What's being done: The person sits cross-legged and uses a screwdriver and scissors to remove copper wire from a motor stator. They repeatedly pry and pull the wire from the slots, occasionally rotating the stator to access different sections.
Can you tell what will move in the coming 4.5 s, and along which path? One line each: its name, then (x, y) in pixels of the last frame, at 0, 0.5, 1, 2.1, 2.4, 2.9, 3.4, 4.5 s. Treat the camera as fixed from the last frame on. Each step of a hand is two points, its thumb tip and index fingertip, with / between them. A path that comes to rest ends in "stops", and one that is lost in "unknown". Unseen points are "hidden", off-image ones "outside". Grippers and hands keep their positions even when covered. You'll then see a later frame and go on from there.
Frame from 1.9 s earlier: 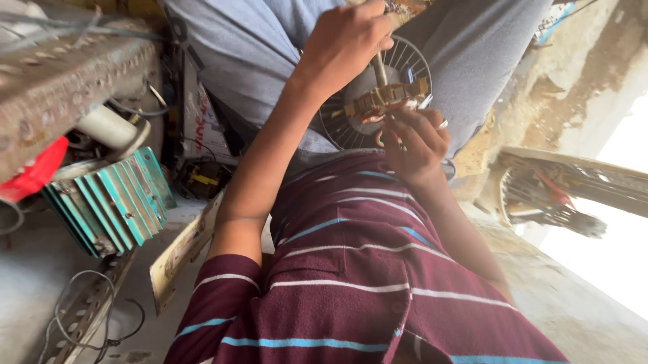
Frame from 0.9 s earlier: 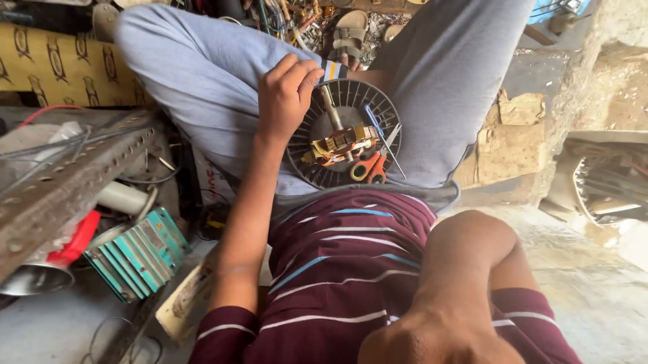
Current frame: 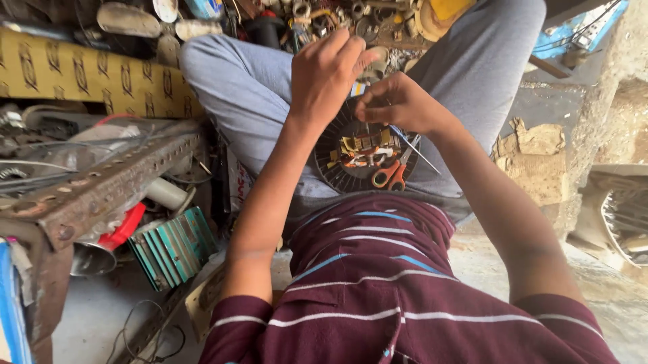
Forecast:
motor stator with copper coils and shaft: (367, 150) (367, 150) (367, 150) (371, 140) (367, 146) (372, 136) (370, 142) (370, 142)
left hand: (379, 54)/(357, 55) (361, 206)/(359, 198) (375, 181)/(377, 163) (361, 91)/(347, 79) (385, 62)/(371, 59) (353, 171)/(346, 170) (353, 79)/(347, 74) (365, 61)/(358, 61)
right hand: (362, 117)/(360, 114) (389, 145)/(381, 137) (403, 122)/(407, 122) (374, 180)/(376, 167) (367, 104)/(370, 93) (377, 168)/(375, 151) (379, 171)/(382, 154) (380, 146)/(383, 129)

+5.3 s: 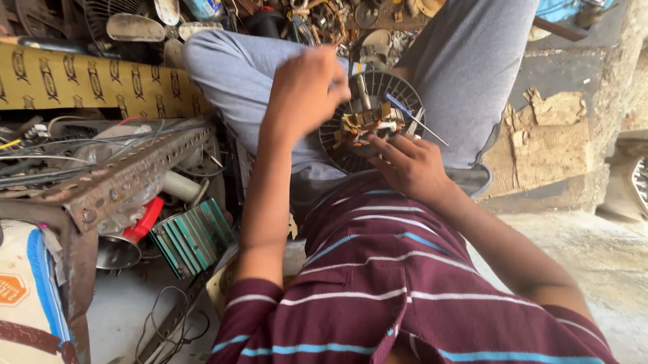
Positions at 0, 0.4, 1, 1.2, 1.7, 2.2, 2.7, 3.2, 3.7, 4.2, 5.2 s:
motor stator with copper coils and shaft: (371, 121) (373, 133) (372, 120) (365, 127) (369, 118) (382, 114) (372, 125) (367, 129) (370, 122) (367, 126) (367, 126)
thin copper wire strand: hidden hidden hidden hidden hidden hidden hidden (360, 96) (324, 117) (359, 95) hidden
left hand: (345, 93)/(333, 94) (374, 60)/(366, 61) (355, 75)/(344, 72) (364, 51)/(353, 48) (330, 28)/(323, 31) (378, 139)/(364, 139) (342, 116)/(331, 118) (370, 25)/(364, 26) (360, 171)/(349, 169) (375, 21)/(364, 18) (357, 42)/(347, 41)
right hand: (379, 161)/(374, 141) (364, 85)/(356, 77) (377, 158)/(378, 141) (372, 148)/(378, 139) (374, 154)/(376, 142) (380, 95)/(372, 89) (377, 162)/(373, 143) (363, 77)/(362, 71) (381, 150)/(372, 140) (372, 79)/(375, 70) (381, 127)/(386, 120)

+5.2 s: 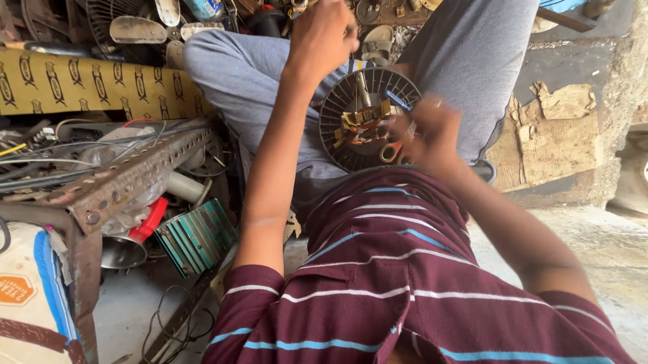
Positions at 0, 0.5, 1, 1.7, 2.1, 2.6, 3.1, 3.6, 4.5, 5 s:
motor stator with copper coils and shaft: (367, 121) (367, 121) (367, 121) (372, 116) (368, 119) (355, 127) (360, 119) (365, 134) (365, 133) (368, 129)
left hand: (358, 36)/(348, 34) (373, 167)/(365, 169) (362, 56)/(352, 54) (364, 177)/(355, 175) (351, 52)/(347, 49) (332, 73)/(322, 53) (363, 137)/(355, 123) (356, 139)/(353, 135) (356, 139)/(354, 142) (360, 127)/(357, 130)
right hand: (382, 122)/(387, 115) (384, 90)/(383, 84) (387, 133)/(387, 126) (390, 132)/(386, 125) (375, 153)/(374, 129) (380, 126)/(382, 116) (367, 129)/(373, 117) (382, 130)/(387, 131) (380, 129)/(383, 131) (392, 117)/(391, 132)

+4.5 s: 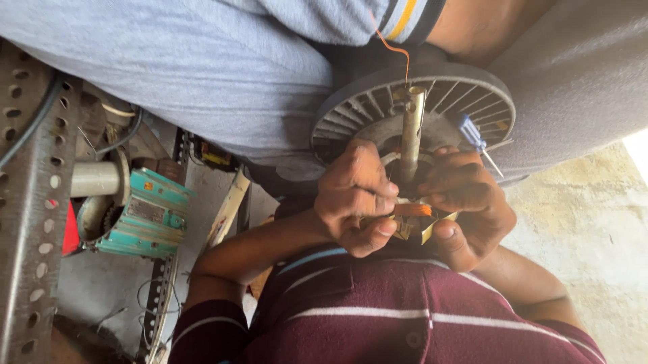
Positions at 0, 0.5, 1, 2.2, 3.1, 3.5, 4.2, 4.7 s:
motor stator with copper coils and shaft: (410, 212) (419, 211) (477, 331) outside outside outside outside outside
left hand: (393, 224)/(384, 208) (406, 206)/(397, 205) (471, 335)/(467, 352) outside outside outside outside outside
right hand: (443, 224)/(439, 202) (470, 206)/(450, 199) (532, 336)/(604, 264) outside outside outside outside outside

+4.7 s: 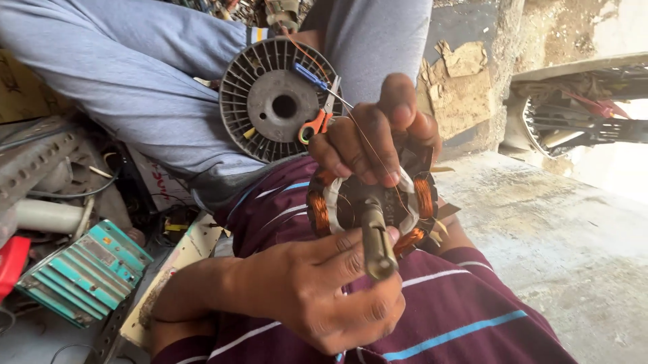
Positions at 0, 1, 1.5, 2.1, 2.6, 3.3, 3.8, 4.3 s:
motor stator with copper coils and shaft: (373, 204) (372, 197) (369, 179) (271, 82) (264, 68) (290, 60) (288, 60) (300, 54)
blue-handled screwdriver: (329, 91) (329, 91) (329, 91) (329, 91) (329, 91) (377, 100) (373, 120) (356, 128)
left hand: (384, 300)/(387, 286) (396, 274)/(387, 277) (362, 242)/(360, 236) (278, 93)/(254, 68) (277, 74)/(256, 42) (307, 77)/(289, 34) (305, 75)/(291, 29) (310, 71)/(305, 13)
right hand: (412, 116)/(387, 128) (383, 108)/(352, 98) (385, 94)/(350, 86) (359, 97)/(362, 64) (364, 137)/(364, 126) (379, 115)/(377, 109) (331, 95)/(342, 93) (320, 87)/(329, 84)

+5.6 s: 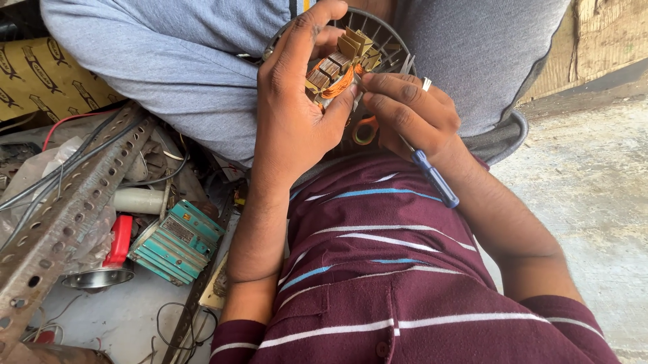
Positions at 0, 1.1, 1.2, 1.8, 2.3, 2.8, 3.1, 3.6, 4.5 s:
blue-handled screwdriver: (413, 152) (430, 143) (427, 140) (428, 143) (407, 147) (418, 137) (431, 123) (430, 123) (449, 83)
left hand: (351, 80)/(338, 16) (358, 86)/(339, 20) (357, 87)/(337, 19) (360, 83)/(343, 16) (360, 80)/(344, 15) (355, 78)/(335, 17) (353, 81)/(329, 22) (352, 83)/(326, 24) (350, 85)/(323, 25)
right hand: (371, 93)/(370, 95) (380, 90)/(384, 96) (379, 91)/(382, 97) (372, 90)/(380, 94) (371, 90)/(374, 93) (371, 85)/(379, 86) (375, 92)/(389, 90) (372, 90)/(386, 88) (384, 76)/(389, 70)

